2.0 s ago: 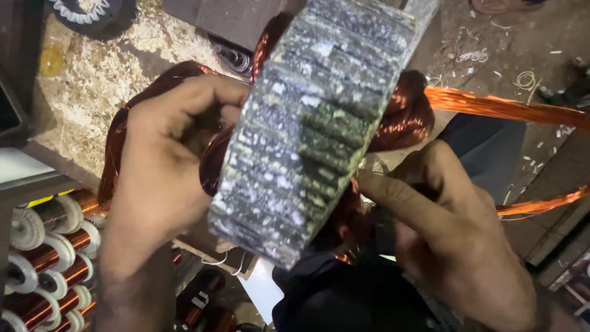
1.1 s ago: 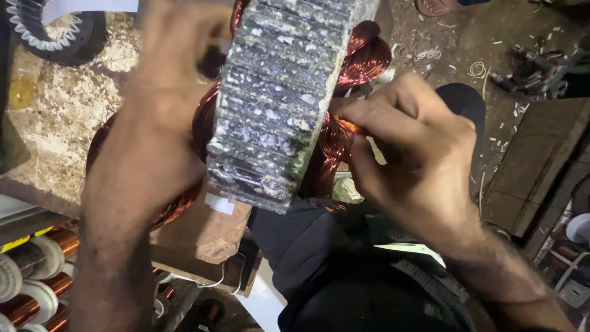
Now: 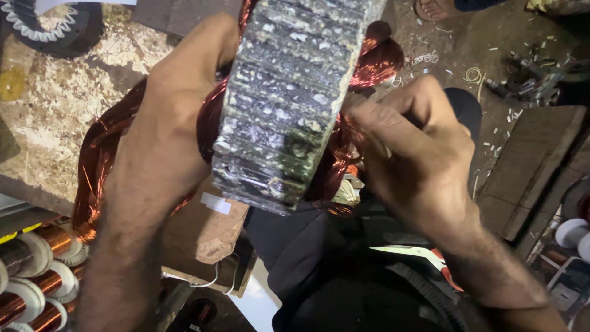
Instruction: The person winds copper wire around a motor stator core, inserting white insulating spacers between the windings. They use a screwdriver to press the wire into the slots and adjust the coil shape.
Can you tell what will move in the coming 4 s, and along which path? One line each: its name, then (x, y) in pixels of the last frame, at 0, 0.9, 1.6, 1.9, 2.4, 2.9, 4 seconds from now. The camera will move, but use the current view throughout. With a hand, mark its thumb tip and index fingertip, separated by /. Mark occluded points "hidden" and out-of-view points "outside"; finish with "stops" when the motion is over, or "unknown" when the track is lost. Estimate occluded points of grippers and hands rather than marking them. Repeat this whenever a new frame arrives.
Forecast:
ribbed metal motor stator with copper windings: (286, 101) (282, 97) (270, 100) (287, 107) (261, 175) stops
bright orange copper wire loop: (348, 124) (504, 154) (344, 160) (384, 175) (386, 195) stops
small white insulating spacer: (210, 200) (210, 200) (210, 200) (210, 200) (210, 200) (303, 208) (381, 171)
left hand: (270, 111)/(268, 89) (294, 105)/(303, 75) (256, 96)/(244, 56) (256, 55)/(252, 27) (193, 226)/(182, 225) (295, 233)/(284, 202) (153, 152)/(127, 141)
right hand: (361, 126)/(349, 107) (348, 129)/(354, 118) (350, 134)/(326, 115) (406, 149)/(391, 124) (261, 218)/(226, 202) (322, 202)/(321, 186) (366, 170)/(372, 152)

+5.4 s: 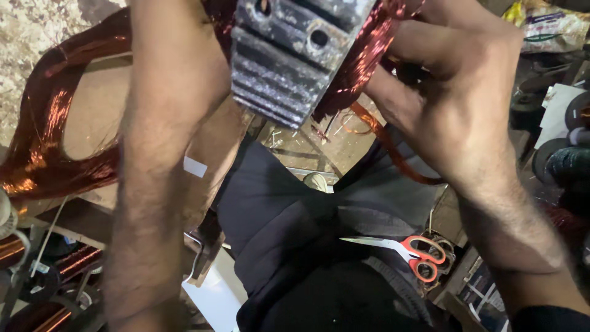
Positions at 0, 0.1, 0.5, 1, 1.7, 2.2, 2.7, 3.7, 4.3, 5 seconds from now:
ribbed metal motor stator with copper windings: (297, 51) (293, 54) (277, 50) (268, 51) (217, 35) (207, 38) (202, 32) (252, 33) (252, 33) (279, 6)
bright orange copper wire loop: (387, 143) (387, 143) (387, 143) (387, 143) (410, 141) (378, 141) (381, 142) (372, 124) (389, 143) (408, 61)
left hand: (239, 9)/outside (240, 8)/outside (221, 4)/outside outside outside outside (198, 59)/(198, 64) (378, 223)/(366, 202) (268, 149)/(268, 136) outside
right hand: (368, 76)/(385, 47) (377, 78)/(383, 53) (366, 59)/(372, 43) (370, 72)/(363, 55) (424, 217)/(437, 212) (424, 217)/(439, 216) (464, 186)/(462, 168) (527, 113)/(531, 103) (415, 226)/(419, 219) (372, 131)/(377, 56)

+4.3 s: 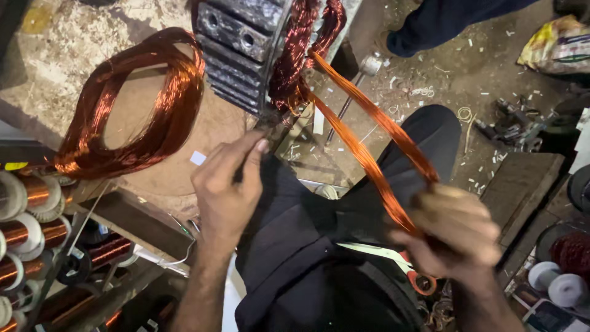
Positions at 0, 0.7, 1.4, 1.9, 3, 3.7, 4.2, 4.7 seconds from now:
ribbed metal motor stator with copper windings: (254, 46) (274, 27) (281, 65) (281, 83) (269, 57) (267, 34) (266, 34) (261, 36)
bright orange copper wire loop: (378, 148) (385, 71) (360, 104) (346, 106) (323, 79) (318, 117) (323, 125) (317, 125)
left hand: (263, 146)/(263, 134) (215, 21)/outside (205, 51)/(209, 44) (195, 42)/(228, 49) (199, 86)/(218, 78) (262, 51)/(274, 9) (247, 31)/(256, 17) (251, 22)/outside
right hand: (391, 222)/(398, 216) (341, 127)/(339, 62) (350, 131)/(340, 107) (333, 142)/(324, 127) (317, 70)/(357, 35) (326, 73)/(329, 43) (322, 69)/(331, 49) (330, 71)/(334, 48)

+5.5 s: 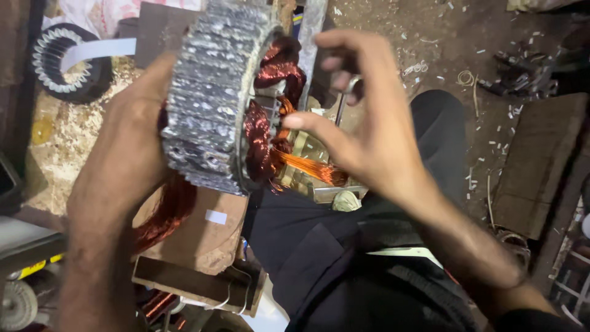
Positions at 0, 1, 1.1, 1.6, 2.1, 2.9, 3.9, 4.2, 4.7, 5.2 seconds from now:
ribbed metal motor stator with copper windings: (221, 97) (252, 102) (258, 99) (282, 88) (307, 77) (347, 97) (320, 101) (317, 101) (308, 93) (285, 98)
bright orange copper wire loop: (309, 157) (342, 134) (351, 134) (347, 97) (357, 86) hidden (367, 103) (365, 109) (347, 146) (329, 154)
left hand: (207, 100)/(216, 53) (249, 159)/(252, 96) (255, 160)/(260, 94) (202, 143)/(231, 130) outside outside outside (221, 76)/(224, 63) (252, 98)/(258, 84) (253, 109)/(267, 79)
right hand: (286, 120)/(325, 39) (350, 163)/(351, 137) (363, 153)/(365, 117) (324, 128)/(338, 115) (343, 118)/(348, 102) (379, 121)/(385, 99) (353, 133)/(359, 113) (347, 131)/(351, 109) (335, 117)/(338, 91) (315, 122)/(341, 83)

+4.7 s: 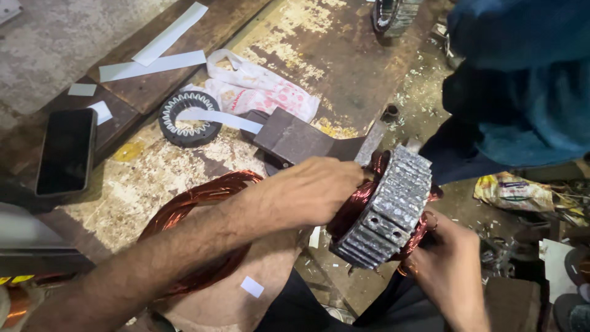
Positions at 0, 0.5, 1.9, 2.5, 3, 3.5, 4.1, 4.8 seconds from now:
ribbed metal motor stator with copper windings: (387, 208) (385, 206) (387, 197) (395, 192) (388, 196) (389, 195) (396, 207) (385, 204)
bright orange copper wire loop: (410, 258) (401, 259) (379, 257) (326, 195) (374, 262) (379, 257) hidden hidden
small white insulating spacer: (252, 287) (252, 287) (252, 287) (252, 287) (252, 287) (252, 287) (252, 287) (295, 308)
left hand: (348, 197)/(353, 189) (353, 205)/(368, 189) (328, 236)/(311, 230) (317, 216)/(318, 208) (322, 222)/(323, 223) (294, 215)/(305, 213) (317, 228)/(330, 212) (299, 313)/(277, 299)
right hand: (398, 232)/(404, 214) (394, 231)/(426, 211) (387, 268)/(384, 248) (381, 263)/(392, 241) (381, 271)/(380, 248) (386, 273)/(385, 256) (399, 255)/(411, 248) (313, 312)/(307, 302)

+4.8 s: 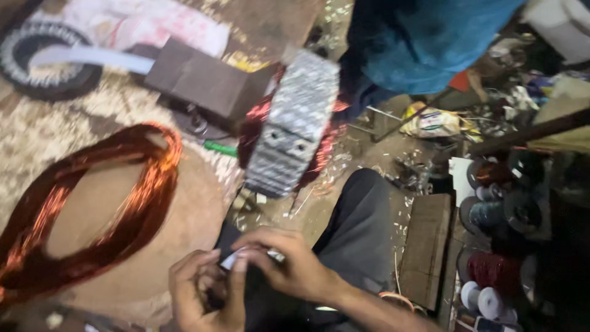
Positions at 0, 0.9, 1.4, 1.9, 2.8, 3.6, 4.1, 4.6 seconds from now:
ribbed metal motor stator with copper windings: (293, 124) (293, 124) (293, 124) (296, 126) (304, 138) (306, 125) (278, 116) (280, 114)
bright orange copper wire loop: hidden (293, 158) (293, 158) (277, 155) (246, 151) (277, 162) (297, 169) (287, 173)
small white insulating spacer: (232, 259) (288, 257) (325, 216) hidden hidden hidden hidden hidden
left hand: (239, 263)/(211, 255) (266, 266)/(272, 257) (171, 197)/(174, 191) (235, 148)/(230, 130) (236, 138)/(226, 132) (278, 125)/(280, 111) (280, 133)/(282, 100) (277, 143)/(288, 91)
right hand: (250, 258)/(242, 250) (305, 265)/(300, 251) (344, 219)/(340, 203) (328, 206)/(323, 184) (330, 231)/(328, 207) (343, 171)/(342, 154) (308, 154)/(315, 136) (304, 148)/(311, 131)

